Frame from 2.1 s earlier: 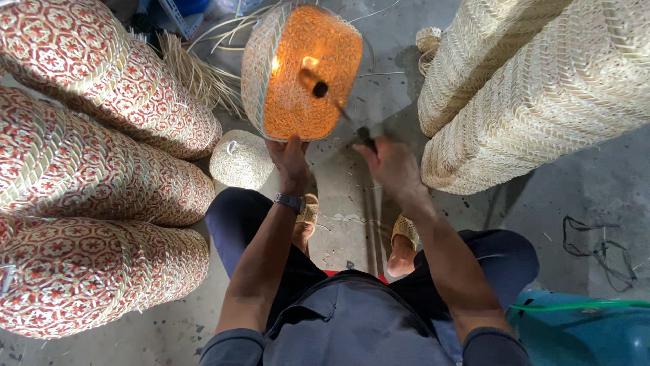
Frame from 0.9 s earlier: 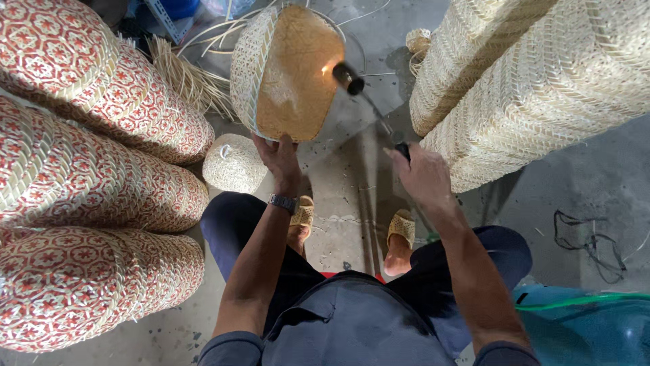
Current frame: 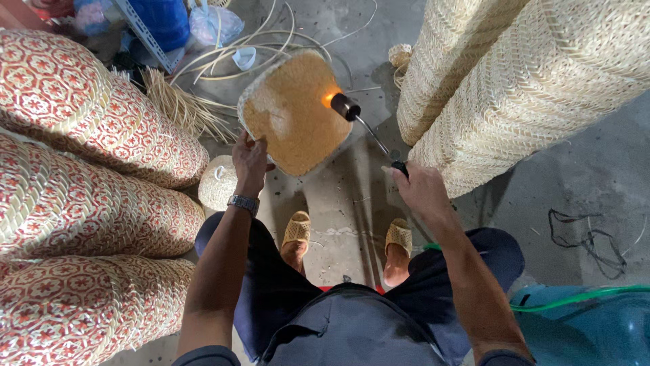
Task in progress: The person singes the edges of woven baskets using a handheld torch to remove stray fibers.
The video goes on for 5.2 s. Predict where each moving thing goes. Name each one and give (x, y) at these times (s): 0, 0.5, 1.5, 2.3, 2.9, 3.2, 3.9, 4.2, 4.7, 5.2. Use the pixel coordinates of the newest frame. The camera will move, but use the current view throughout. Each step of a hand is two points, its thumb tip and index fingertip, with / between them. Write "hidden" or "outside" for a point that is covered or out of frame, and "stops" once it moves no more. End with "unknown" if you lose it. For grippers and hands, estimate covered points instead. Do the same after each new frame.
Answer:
handheld gas torch: (376, 138) (396, 134) (380, 149) (393, 128) (384, 127) (396, 113) (391, 141) (387, 139) (387, 125) (364, 120)
woven straw basket with loop: (297, 112) (292, 114) (288, 115) (269, 131) (257, 114) (254, 118) (246, 103) (247, 102) (245, 97) (261, 101)
left hand: (263, 136)/(259, 125) (249, 119)/(243, 115) (275, 100)/(261, 79) (226, 112)/(227, 120) (194, 109)/(200, 112) (183, 113)/(191, 114) (200, 131)/(214, 119) (196, 126)/(210, 116) (186, 119)/(199, 117) (217, 117)/(226, 127)
right hand: (388, 168)/(405, 173) (414, 174)/(424, 181) (409, 181)/(417, 199) (431, 156)/(431, 169) (431, 156)/(434, 170) (440, 145)/(447, 164) (428, 166)/(434, 182) (424, 166)/(436, 184) (424, 155)/(426, 173) (396, 144)/(411, 162)

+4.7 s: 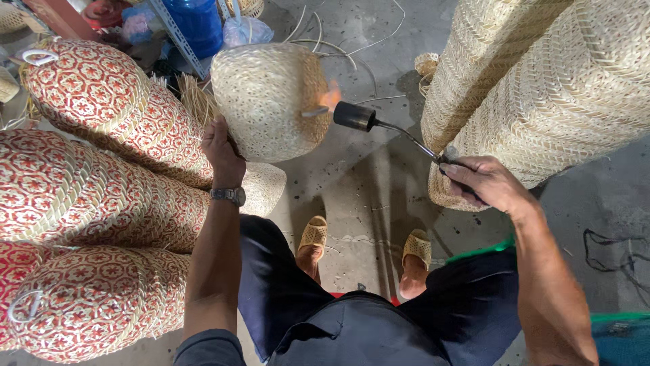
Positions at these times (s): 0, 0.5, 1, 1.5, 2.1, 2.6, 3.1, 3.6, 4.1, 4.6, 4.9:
handheld gas torch: (408, 135) (386, 129) (376, 150) (382, 164) (368, 170) (416, 137) (389, 110) (409, 126) (388, 128) (385, 124) (379, 123)
woven straw basket with loop: (271, 102) (286, 106) (277, 113) (275, 116) (269, 101) (279, 103) (301, 107) (248, 115) (235, 160) (227, 171) (230, 166)
left hand: (215, 120)/(227, 120) (244, 120)/(251, 130) (254, 136)/(261, 137) (247, 143)/(252, 137) (230, 134)/(242, 119) (223, 123)/(232, 115) (270, 115)/(276, 120) (213, 136)/(218, 136) (215, 190)/(216, 192) (210, 199)/(216, 204) (243, 177)/(212, 189)
right hand: (446, 167)/(446, 185) (417, 154)/(432, 173) (412, 178)/(416, 181) (413, 187)/(417, 187) (399, 193)/(408, 199) (455, 168)/(451, 182) (426, 142)/(425, 141) (441, 162)/(443, 171) (417, 160)/(423, 174) (414, 157)/(419, 171) (405, 154)/(409, 166)

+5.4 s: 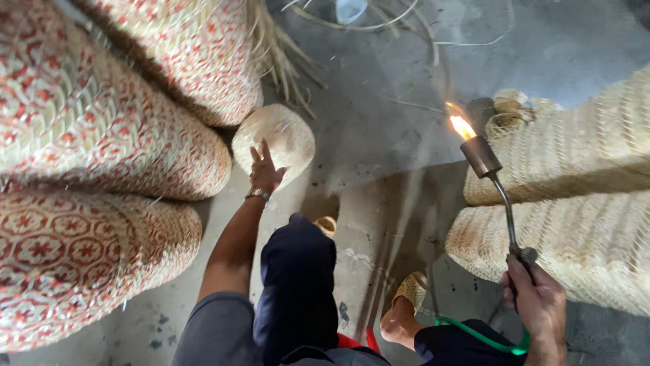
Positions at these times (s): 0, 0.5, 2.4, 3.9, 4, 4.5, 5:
handheld gas torch: (507, 203) (593, 225) outside (545, 239) (516, 229) (480, 250) (513, 257)
woven straw basket with loop: hidden hidden hidden (352, 151) (351, 149) (363, 152) (360, 166)
woven straw basket with loop: hidden hidden hidden (456, 282) (447, 286) (412, 285) (412, 285)
left hand: (290, 170)/(263, 139) (394, 222)/(406, 190) unknown
right hand: (513, 260)/(504, 269) (566, 278)/(548, 286) outside (489, 269)/(491, 277) (482, 274)/(484, 280) (508, 317)/(509, 309) (535, 322)/(543, 318)

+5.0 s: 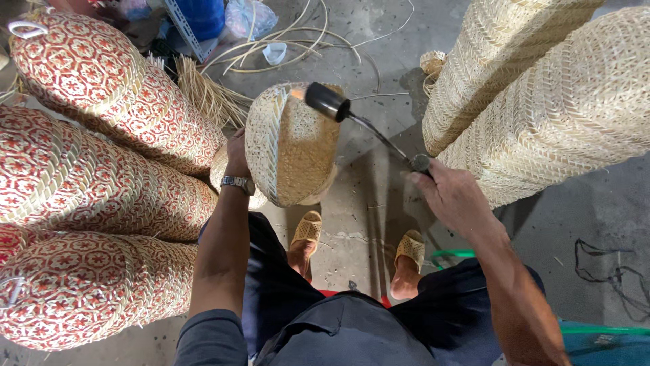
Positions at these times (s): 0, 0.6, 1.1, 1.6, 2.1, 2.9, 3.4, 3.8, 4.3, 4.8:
handheld gas torch: (383, 138) (399, 139) (393, 171) (410, 112) (433, 100) (357, 150) (360, 153) (345, 164) (353, 154) (357, 138)
woven straw basket with loop: (292, 144) (290, 134) (283, 115) (309, 129) (359, 169) (340, 130) (323, 115) (318, 113) (299, 102) (294, 101)
left hand: (253, 129)/(260, 124) (251, 129)/(262, 122) (244, 123)/(261, 115) (286, 153)/(311, 145) (282, 155)/(304, 148) (314, 169)/(311, 154) (306, 165)/(294, 146) (299, 165)/(286, 145) (289, 160)/(274, 141) (289, 159)/(272, 142)
right hand: (414, 177)/(426, 175) (421, 173)/(438, 178) (420, 194)/(433, 195) (391, 163)/(394, 179) (417, 158)/(421, 167) (372, 188)/(381, 186) (375, 187)/(384, 189) (368, 190)/(382, 192) (368, 184)/(386, 188) (376, 169)/(391, 174)

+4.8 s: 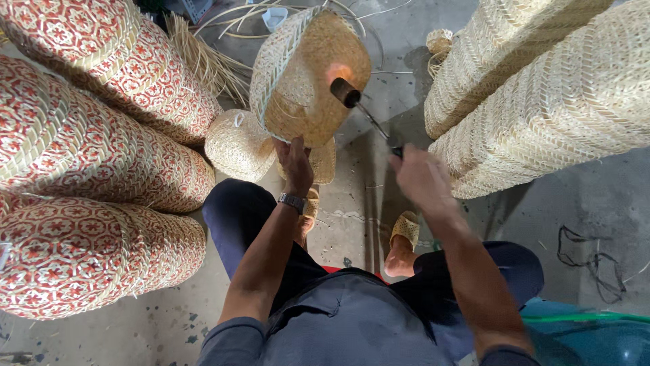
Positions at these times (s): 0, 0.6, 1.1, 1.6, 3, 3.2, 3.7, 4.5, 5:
handheld gas torch: (374, 122) (406, 130) (395, 148) (427, 122) (400, 117) (440, 115) (480, 135) (418, 140) (439, 132)
woven straw basket with loop: (310, 77) (310, 76) (308, 62) (311, 63) (349, 111) (348, 117) (317, 134) (327, 113) (309, 113)
left hand: (300, 138)/(282, 118) (305, 137)/(279, 118) (297, 121)/(280, 105) (288, 115)/(276, 102) (305, 104)/(305, 108) (306, 105)/(305, 101) (334, 108)/(341, 98) (311, 97)/(312, 102) (267, 76)/(269, 88)
right hand: (391, 155)/(404, 161) (418, 169)/(433, 177) (416, 180)/(433, 187) (442, 162)/(457, 172) (422, 157)/(428, 157) (452, 162)/(454, 168) (479, 180)/(477, 201) (442, 178)/(440, 187) (467, 171)/(474, 192)

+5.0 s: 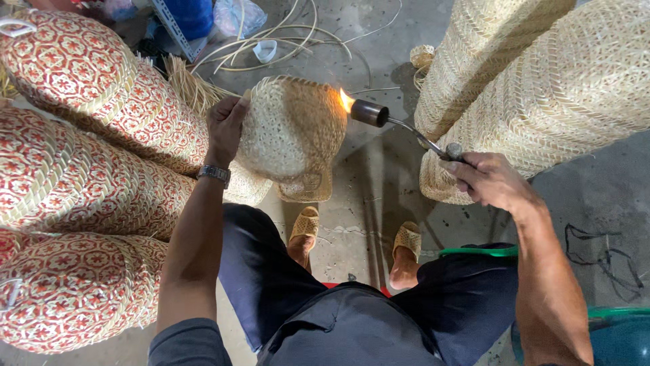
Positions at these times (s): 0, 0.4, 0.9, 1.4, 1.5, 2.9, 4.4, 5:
handheld gas torch: (414, 132) (409, 137) (396, 146) (405, 135) (400, 134) (381, 116) (391, 135) (421, 128)
woven straw basket with loop: (290, 129) (285, 125) (277, 116) (272, 110) (270, 109) (298, 112) (273, 95) (268, 95)
left hand: (247, 100)/(250, 111) (238, 98)/(242, 112) (213, 103)/(223, 105) (208, 109)/(229, 101) (209, 111)/(229, 103) (262, 121)/(270, 132) (229, 130)/(240, 119) (205, 101)/(215, 96)
right hand: (445, 166)/(456, 185) (438, 169)/(448, 188) (438, 176)/(448, 193) (442, 170)/(448, 187) (442, 170)/(447, 188) (414, 154)/(416, 161) (420, 172)/(426, 180) (456, 163)/(460, 181)

